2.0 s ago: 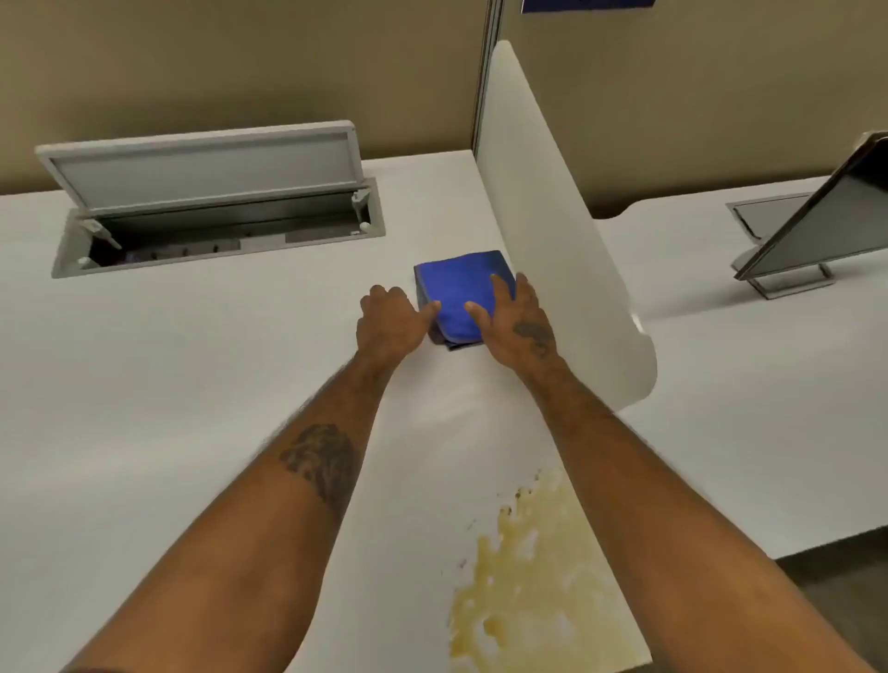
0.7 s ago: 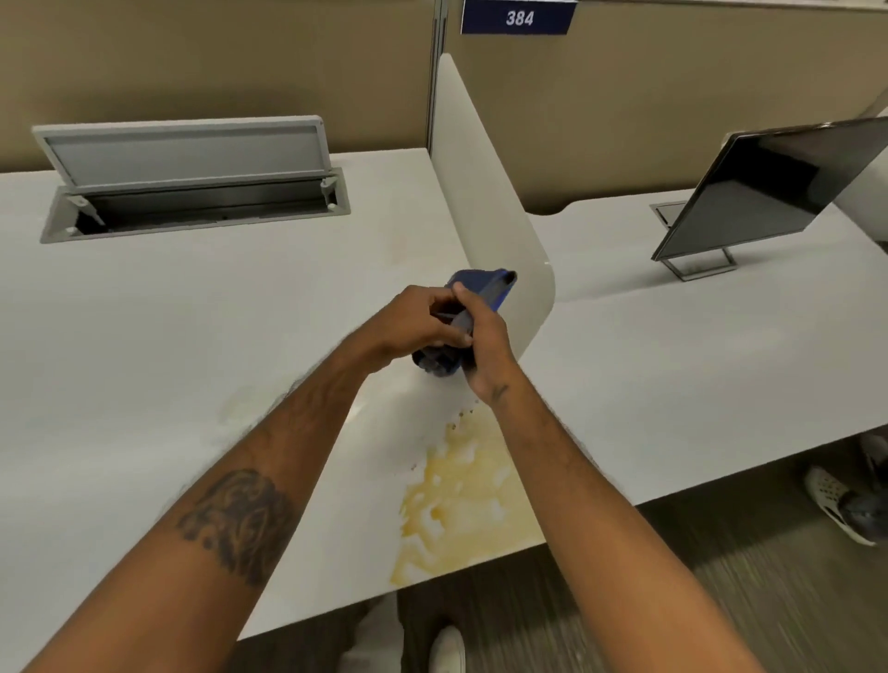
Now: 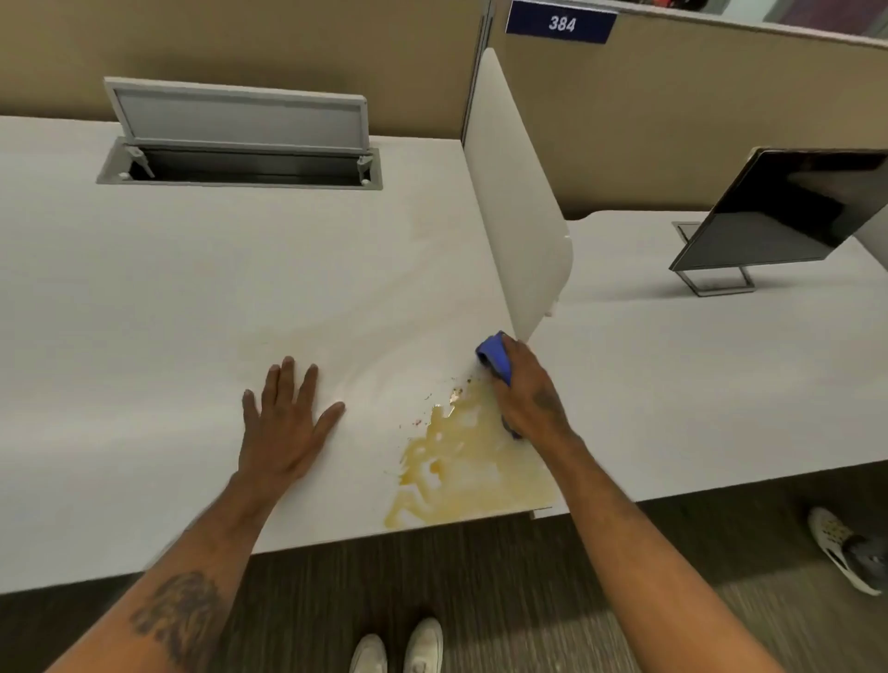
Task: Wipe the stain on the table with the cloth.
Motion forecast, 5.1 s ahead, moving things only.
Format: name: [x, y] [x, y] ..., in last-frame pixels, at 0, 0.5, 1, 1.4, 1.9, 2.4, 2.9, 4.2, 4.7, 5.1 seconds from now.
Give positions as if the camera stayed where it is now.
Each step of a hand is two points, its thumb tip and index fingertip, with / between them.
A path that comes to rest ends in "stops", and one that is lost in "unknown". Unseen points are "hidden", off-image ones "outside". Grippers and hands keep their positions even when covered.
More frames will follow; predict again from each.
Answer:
blue cloth: [498, 369] [491, 387] [507, 381] [506, 384] [509, 379] [476, 389] [448, 399] [431, 449] [439, 467] [407, 492]
right hand: [495, 372]/[500, 338] [449, 378]/[495, 339] [473, 365]/[490, 335] [475, 368]/[495, 339] [477, 373]/[500, 345] [457, 380]/[459, 347] [403, 412]/[423, 367] [408, 480]/[400, 434] [410, 494]/[407, 444] [381, 538]/[375, 479]

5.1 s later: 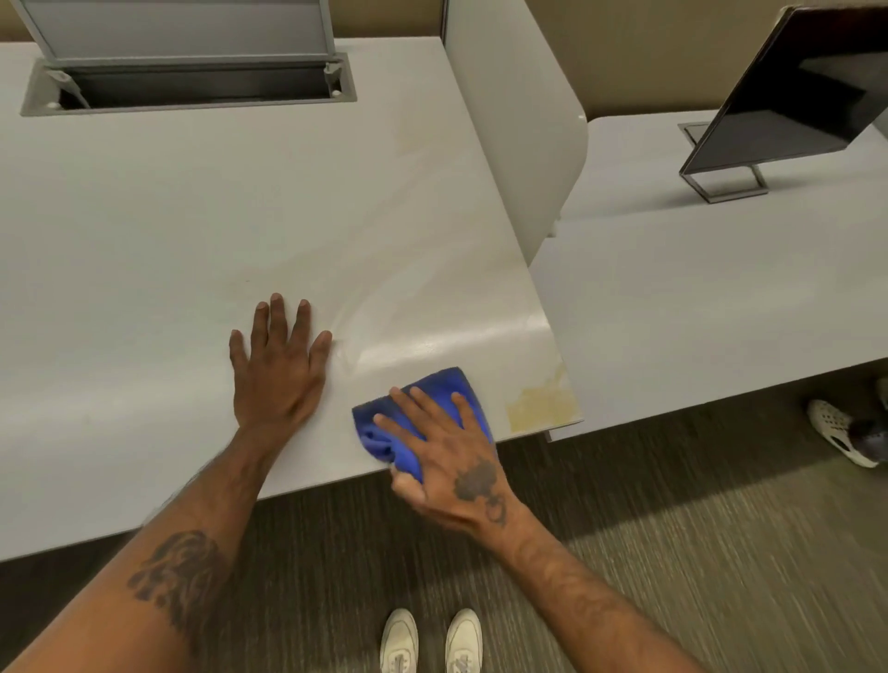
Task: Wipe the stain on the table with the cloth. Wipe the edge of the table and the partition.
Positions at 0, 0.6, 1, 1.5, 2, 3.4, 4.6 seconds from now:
blue cloth: [420, 420] [519, 362] [542, 383] [502, 283] [382, 423] [564, 383] [546, 312]
left hand: [322, 337]/[298, 304] [320, 338]/[301, 311] [318, 334]/[297, 308] [319, 338]/[303, 311] [300, 335]/[297, 311] [495, 293]/[483, 268] [527, 311]/[501, 277]
right hand: [398, 468]/[385, 411] [473, 366]/[492, 323] [506, 401]/[517, 356] [465, 289]/[472, 247] [338, 476]/[326, 416] [547, 421]/[519, 387] [546, 295]/[531, 274]

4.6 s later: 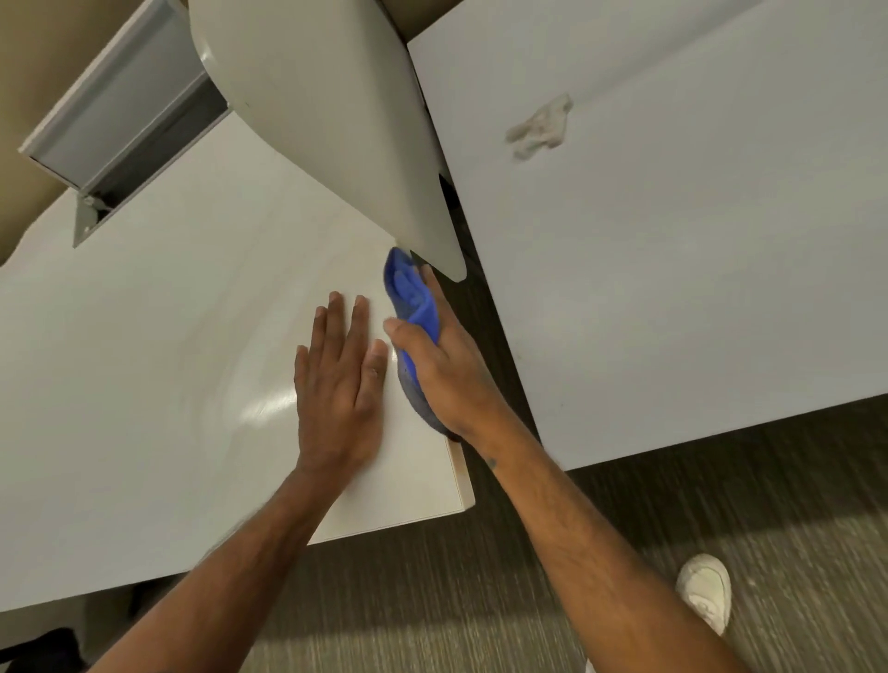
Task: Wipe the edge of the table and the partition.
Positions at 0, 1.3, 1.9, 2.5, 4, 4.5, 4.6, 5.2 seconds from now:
blue cloth: [416, 333] [444, 410] [457, 417] [431, 363] [532, 594] [519, 621] [498, 627] [386, 529]
left hand: [373, 346]/[352, 296] [379, 353]/[353, 300] [374, 347]/[350, 297] [374, 347]/[351, 296] [380, 349]/[354, 297] [370, 453]/[384, 377] [373, 448]/[385, 374] [368, 441]/[389, 367]
right hand: [382, 320]/[397, 276] [388, 418]/[415, 327] [433, 390]/[413, 387] [396, 351]/[405, 310] [616, 580]/[565, 536] [542, 638]/[547, 577] [522, 649]/[531, 584] [334, 531]/[426, 499]

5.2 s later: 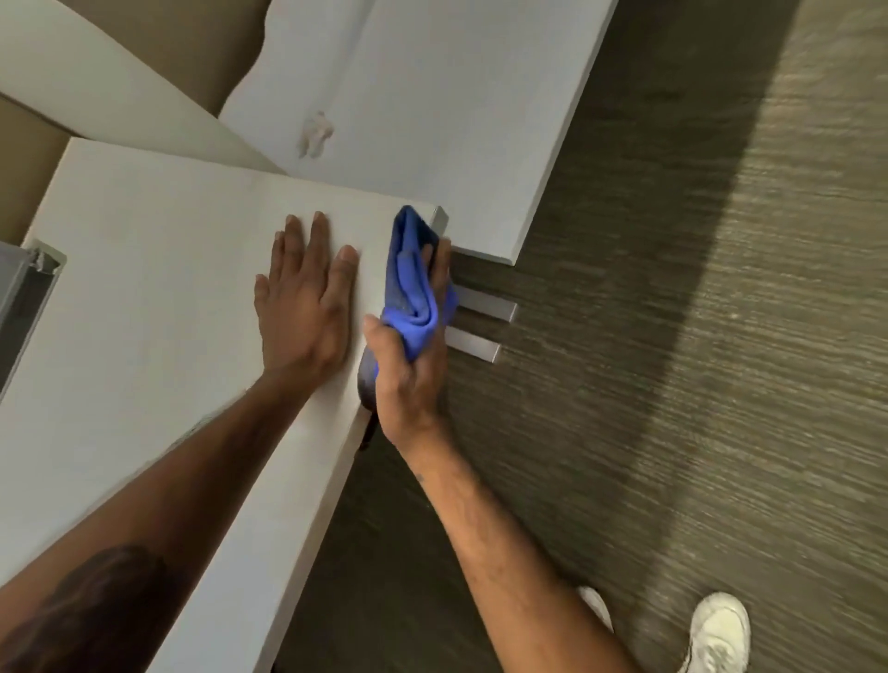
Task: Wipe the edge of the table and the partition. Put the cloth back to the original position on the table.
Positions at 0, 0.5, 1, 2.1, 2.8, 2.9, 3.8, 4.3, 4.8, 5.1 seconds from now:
blue cloth: [411, 301] [416, 311] [430, 288] [381, 436] [346, 466] [356, 430] [431, 257] [492, 173] [246, 206] [196, 219]
left hand: [339, 255]/[313, 214] [342, 253]/[314, 213] [344, 255]/[317, 213] [346, 250]/[316, 212] [346, 251]/[317, 210] [346, 254]/[317, 213] [299, 248]/[300, 219] [302, 245]/[314, 230] [142, 164]/[285, 170] [151, 200]/[200, 198]
right hand: [368, 317]/[420, 263] [374, 318]/[410, 271] [398, 271]/[416, 250] [342, 448]/[350, 428] [290, 475]/[361, 415] [303, 443]/[369, 380] [394, 312]/[383, 257] [455, 140]/[464, 152] [228, 244]/[202, 167] [115, 183]/[141, 101]

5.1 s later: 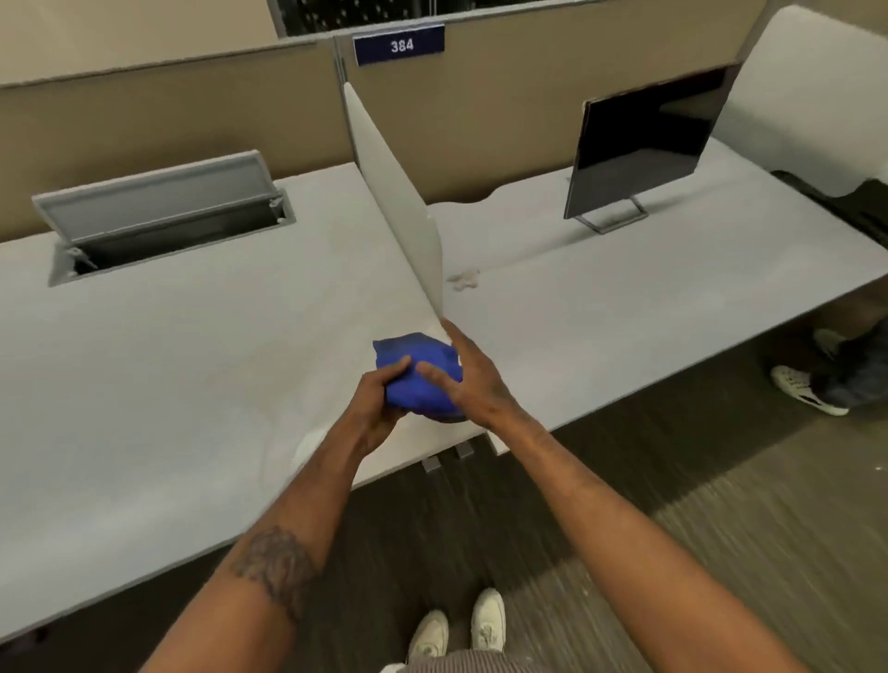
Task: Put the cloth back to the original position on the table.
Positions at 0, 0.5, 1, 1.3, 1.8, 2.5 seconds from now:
blue cloth: [419, 376] [420, 357] [394, 335] [365, 306] [346, 263] [333, 213]
left hand: [414, 360]/[422, 358] [396, 349]/[404, 343] [373, 340]/[359, 322] [346, 310]/[330, 290] [335, 270]/[314, 245] [324, 218]/[301, 202]
right hand: [417, 363]/[440, 319] [439, 342]/[436, 329] [418, 312]/[417, 289] [392, 285]/[390, 271] [376, 252]/[374, 230] [359, 196]/[363, 181]

